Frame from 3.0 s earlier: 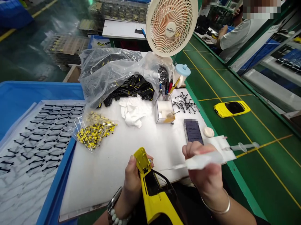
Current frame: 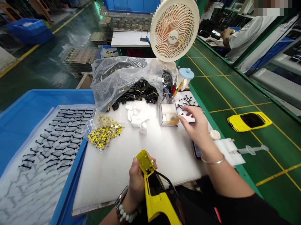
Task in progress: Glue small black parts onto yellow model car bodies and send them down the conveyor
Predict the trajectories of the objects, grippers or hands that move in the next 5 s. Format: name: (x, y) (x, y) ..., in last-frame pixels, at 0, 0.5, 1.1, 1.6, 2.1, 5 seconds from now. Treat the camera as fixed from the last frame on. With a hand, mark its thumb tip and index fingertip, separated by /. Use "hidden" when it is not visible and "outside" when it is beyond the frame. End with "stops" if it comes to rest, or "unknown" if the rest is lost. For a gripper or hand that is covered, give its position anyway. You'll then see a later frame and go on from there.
yellow model car body: (160, 200) (160, 202) (166, 204) (165, 205) (162, 206) hidden
thin dark applicator stick: (176, 116) (175, 115) (176, 179) (171, 177) (213, 137) hidden
right hand: (179, 119)/(180, 111) (180, 110)/(177, 107) (191, 179)/(189, 181) (185, 175)/(182, 182) (216, 130)/(223, 125) (223, 151)/(236, 145)

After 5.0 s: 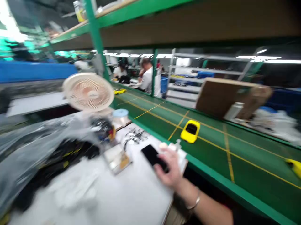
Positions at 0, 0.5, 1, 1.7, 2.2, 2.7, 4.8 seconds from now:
clear syringe with pink needle: hidden hidden hidden outside outside outside (180, 143)

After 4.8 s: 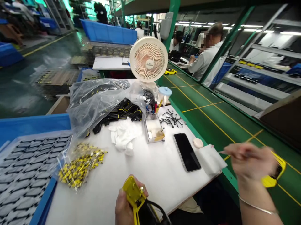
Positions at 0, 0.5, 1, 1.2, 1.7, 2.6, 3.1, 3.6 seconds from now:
yellow model car body: (143, 211) (143, 211) (142, 211) outside outside outside outside outside
clear syringe with pink needle: (238, 154) (229, 154) stops
small black plastic strut: hidden hidden (185, 110) (175, 139) (142, 197) (137, 204) (134, 199) (136, 197)
right hand: (267, 149)/(241, 154) (181, 117)/(184, 115) (185, 112)/(184, 112) (182, 151)/(176, 142) (150, 191)/(148, 189) (145, 193)/(145, 198) (141, 202)/(138, 199) (123, 120)/(126, 114)

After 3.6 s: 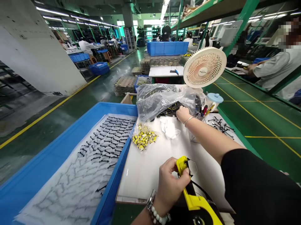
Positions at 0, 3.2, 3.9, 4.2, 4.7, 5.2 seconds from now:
yellow model car body: (198, 203) outside outside outside outside outside
black door panel with yellow trim: hidden (214, 188) (208, 184) (204, 180) (201, 179) (196, 177)
left hand: (186, 171)/(183, 175) (213, 195)/(216, 192) (207, 192)/(207, 191) (208, 192)/(207, 184) (202, 186)/(203, 177) outside
right hand: (173, 114)/(175, 110) (220, 192)/(225, 191) (210, 205)/(200, 168) (201, 196)/(197, 187) (210, 202)/(195, 173) (220, 194)/(220, 211)

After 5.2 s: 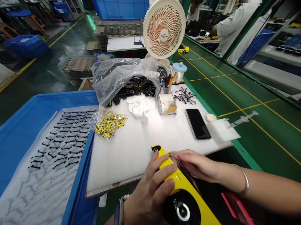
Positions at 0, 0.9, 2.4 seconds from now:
yellow model car body: (184, 191) (195, 191) outside
black door panel with yellow trim: (156, 149) (161, 146) hidden
left hand: outside/(176, 186) (185, 206)/(193, 193) outside
right hand: (177, 156)/(178, 169) (189, 154)/(186, 161) (295, 169)/outside

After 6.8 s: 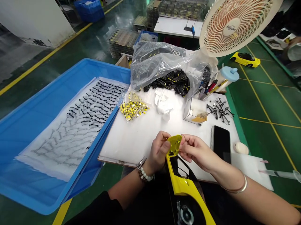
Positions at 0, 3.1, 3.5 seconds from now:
yellow model car body: (187, 191) (199, 192) (200, 190)
left hand: (168, 142)/(170, 142) (181, 145)/(181, 154) (188, 170)/(199, 167)
right hand: (176, 147)/(183, 148) (191, 151)/(196, 161) (192, 161)/(200, 168)

